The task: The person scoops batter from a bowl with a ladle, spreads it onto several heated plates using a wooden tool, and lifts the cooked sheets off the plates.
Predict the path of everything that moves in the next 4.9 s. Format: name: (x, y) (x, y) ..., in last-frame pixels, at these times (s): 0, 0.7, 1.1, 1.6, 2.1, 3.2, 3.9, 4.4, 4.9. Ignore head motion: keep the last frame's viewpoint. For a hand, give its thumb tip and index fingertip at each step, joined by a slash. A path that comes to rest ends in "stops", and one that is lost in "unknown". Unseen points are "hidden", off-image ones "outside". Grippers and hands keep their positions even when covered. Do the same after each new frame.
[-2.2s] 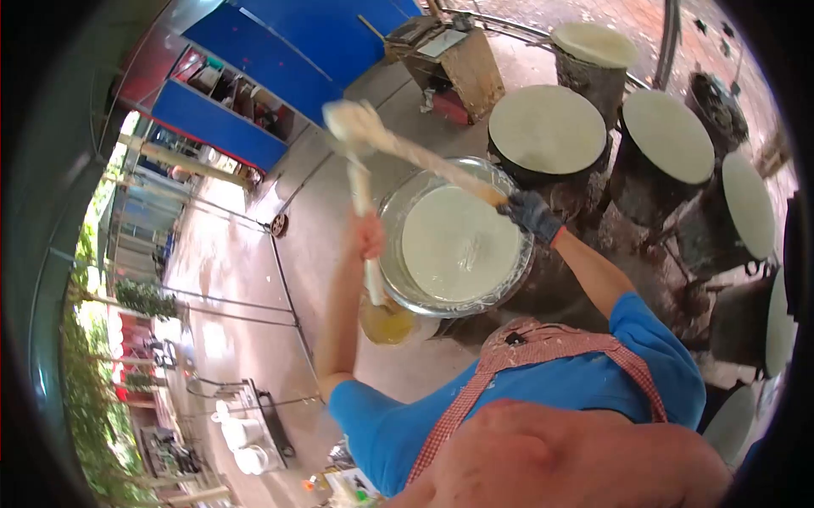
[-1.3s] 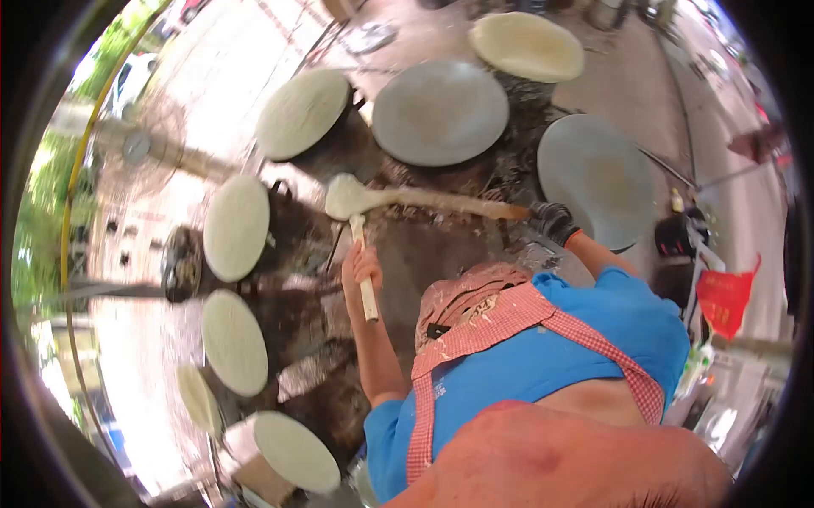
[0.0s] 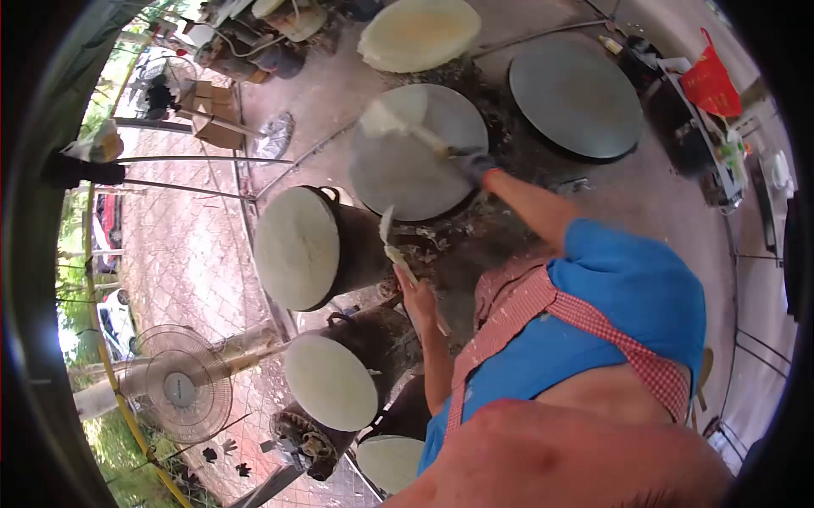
metal ladle with pale handle: (402, 264) (405, 265) (431, 302) (445, 320) (457, 337) (441, 360) (448, 383) (456, 332) (454, 321)
long flat wooden spreader: (424, 136) (416, 144) (413, 156) (418, 152) (395, 131) (473, 205) (478, 152) (465, 182) (472, 131)
left hand: (421, 279)/(394, 264) (432, 277)/(402, 268) (459, 306)/(436, 303) (471, 318)/(450, 320) (480, 330)/(459, 334) (456, 363)/(441, 357) (467, 399)/(477, 411) (467, 352)/(472, 368) (474, 339)/(474, 354)
right hand: (450, 146)/(455, 141) (466, 144)/(457, 136) (460, 136)/(462, 138) (470, 121)/(461, 124) (428, 112)/(429, 115) (525, 227)/(519, 217) (502, 189)/(500, 180) (506, 192)/(499, 179) (509, 158)/(506, 147)

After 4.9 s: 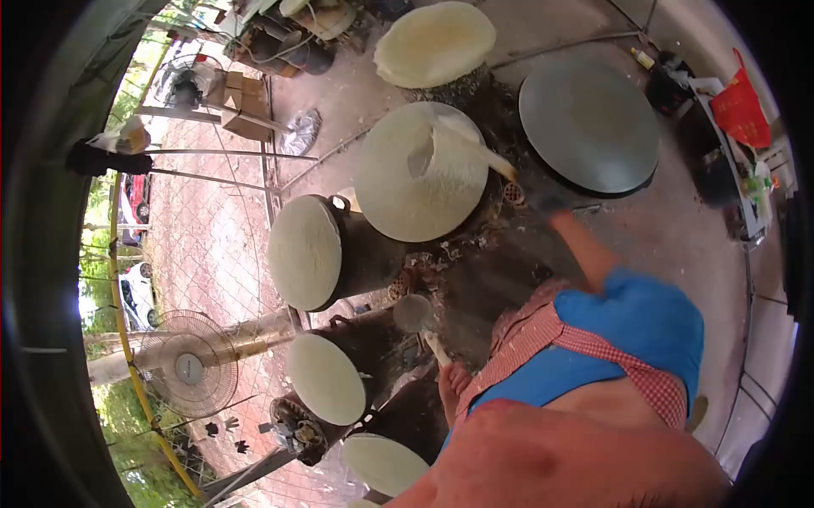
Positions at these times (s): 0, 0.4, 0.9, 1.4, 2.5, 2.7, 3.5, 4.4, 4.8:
metal ladle with pale handle: (434, 344) (431, 349) (417, 364) (392, 287) (429, 395) (461, 421) (411, 486) (434, 495) outside
long flat wooden spreader: (481, 151) (442, 187) (472, 142) (463, 175) (383, 296) (376, 341) (390, 465) (413, 461) (431, 483)
left hand: (450, 363)/(448, 377) (449, 367)/(449, 376) (424, 378)/(427, 390) (396, 288)/(396, 301) (434, 398)/(427, 387) (465, 420)/(466, 419) (406, 482)/(411, 483) (432, 493)/(437, 492) (459, 507)/(465, 507)
right hand: (516, 182)/(515, 169) (470, 175)/(474, 169) (500, 164)/(497, 161) (508, 170)/(505, 158) (441, 280)/(434, 269) (415, 321)/(410, 312) (401, 438)/(396, 436) (420, 444)/(411, 444) (438, 452)/(438, 450)

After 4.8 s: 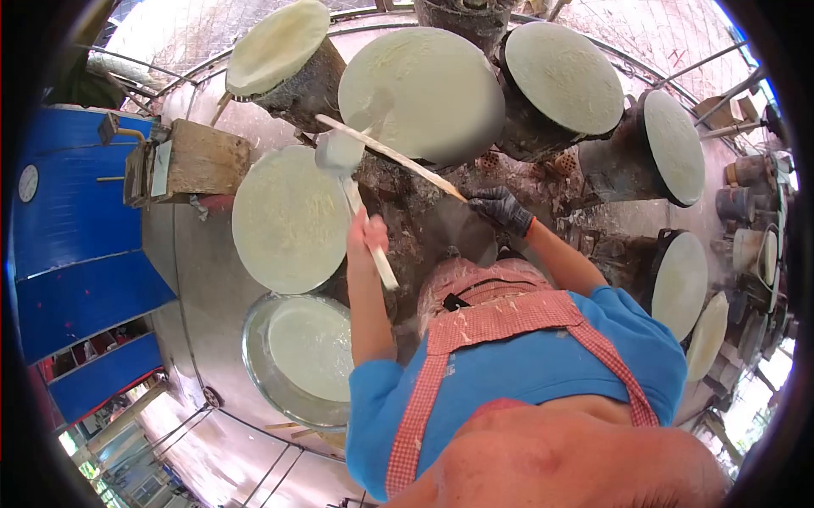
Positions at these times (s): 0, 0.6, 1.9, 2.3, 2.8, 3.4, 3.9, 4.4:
metal ladle with pale handle: (356, 206) (425, 242) (430, 389) (348, 396) (321, 430) (255, 473) (462, 434) (638, 435)
long flat wooden spreader: (397, 157) (515, 169) (464, 274) (358, 359) (361, 394) (279, 400) (509, 409) (604, 472)
left hand: (360, 207)/(363, 220) (421, 261)/(431, 249) (431, 393)/(439, 399) (357, 400)/(352, 393) (318, 426)/(323, 434) (260, 474)/(261, 475) (455, 429)/(458, 444) (630, 442)/(639, 433)
right hand: (471, 195)/(466, 191) (553, 230)/(554, 215) (534, 288)/(534, 279) (380, 349)/(378, 338) (405, 406)/(411, 392) (351, 412)/(353, 394) (523, 432)/(521, 425) (566, 491)/(569, 490)

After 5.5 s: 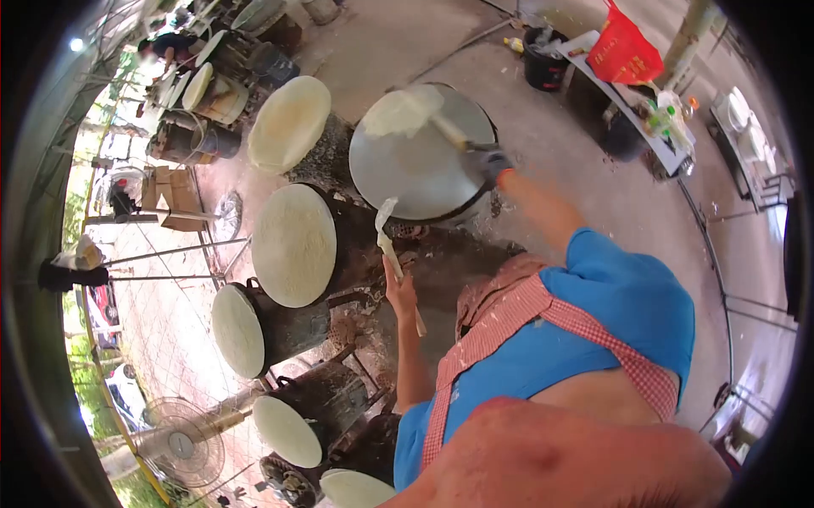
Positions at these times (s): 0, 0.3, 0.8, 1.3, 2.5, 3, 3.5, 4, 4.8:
metal ladle with pale handle: (392, 258) (392, 263) (404, 283) (426, 317) (448, 347) (444, 366) (415, 374) (416, 382) (445, 323)
long flat wooden spreader: (443, 124) (459, 119) (425, 139) (431, 144) (427, 174) (457, 169) (444, 228) (471, 181) (493, 140)
left hand: (404, 273)/(382, 254) (406, 281)/(385, 262) (428, 296)/(403, 287) (448, 319)/(426, 317) (468, 344)/(454, 345) (463, 364)/(451, 365) (424, 382)/(422, 379) (436, 401)/(431, 383) (458, 335)/(456, 350)
right hand: (462, 165)/(468, 158) (472, 149)/(471, 148) (471, 143)/(472, 147) (473, 128)/(473, 132) (469, 124)/(470, 127) (506, 119)/(509, 124) (504, 248)/(500, 235) (510, 215)/(510, 205) (519, 168)/(517, 160)

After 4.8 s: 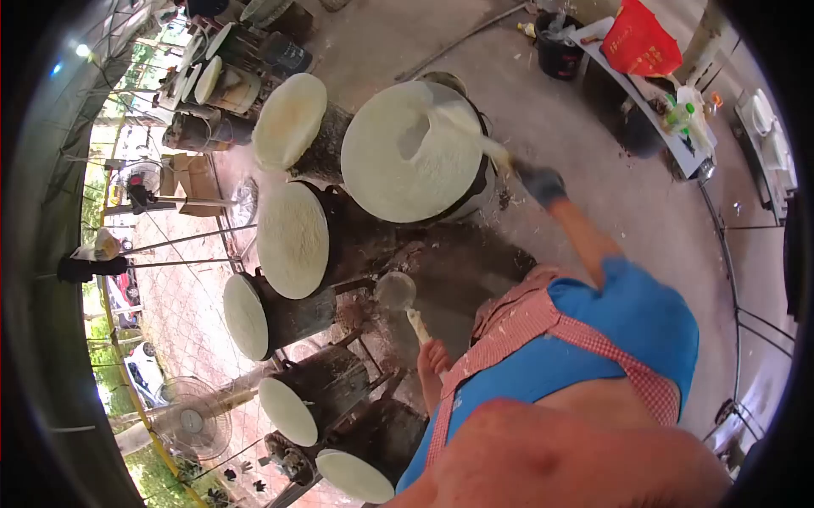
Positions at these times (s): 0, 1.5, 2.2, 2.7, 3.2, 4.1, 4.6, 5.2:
metal ladle with pale handle: (418, 328) (378, 273) (377, 314) (372, 399) (461, 461) (492, 455) (515, 460) outside
long flat wooden spreader: (481, 141) (456, 160) (377, 243) (319, 318) (388, 469) (505, 504) outside outside
thin round pale batter sheet: (395, 476) (395, 476) (395, 476) (395, 476) (395, 476) outside outside outside
left hand: (430, 340)/(427, 354) (383, 276)/(383, 289) (377, 315)/(378, 317) (371, 398)/(374, 395) (463, 459)/(469, 458) (495, 451)/(490, 451) (516, 457)/(513, 458) outside
right hand: (507, 172)/(507, 162) (509, 165)/(503, 153) (457, 263)/(446, 245) (360, 301)/(359, 295) (378, 441)/(375, 434) (467, 496)/(465, 500) outside outside

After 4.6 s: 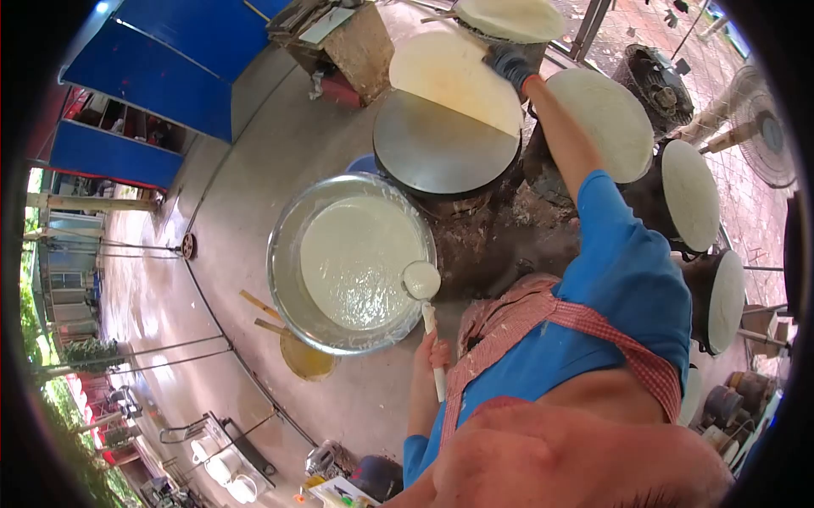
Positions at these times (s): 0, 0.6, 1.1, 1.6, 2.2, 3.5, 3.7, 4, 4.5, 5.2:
metal ladle with pale handle: (430, 324) (476, 231) (461, 223) (441, 251) (382, 307) (399, 265) (456, 230) (443, 128) (415, 104) (397, 228)
long flat wooden spreader: (477, 42) (540, 21) (569, 14) (487, 19) (410, 256) (467, 245) (539, 233) (544, 128) (478, 114) (437, 128)
thin round pale batter sheet: (452, 79) outside (510, 16) stops
left hand: (433, 333)/(435, 327) (475, 245)/(489, 259) (464, 248)/(472, 238) (444, 264)/(449, 246) (386, 304)/(385, 310) (388, 267)/(401, 275) (443, 230)/(460, 228) (457, 139)/(446, 135) (422, 123)/(410, 98) (406, 255)/(390, 226)
right hand: (484, 56)/(488, 52) outside (556, 26)/(557, 31) (506, 33)/(513, 38) (444, 241)/(444, 230) (523, 273)/(525, 265) (594, 272)/(597, 262) (585, 185)/(585, 170) (520, 146)/(518, 139) (486, 155)/(487, 151)

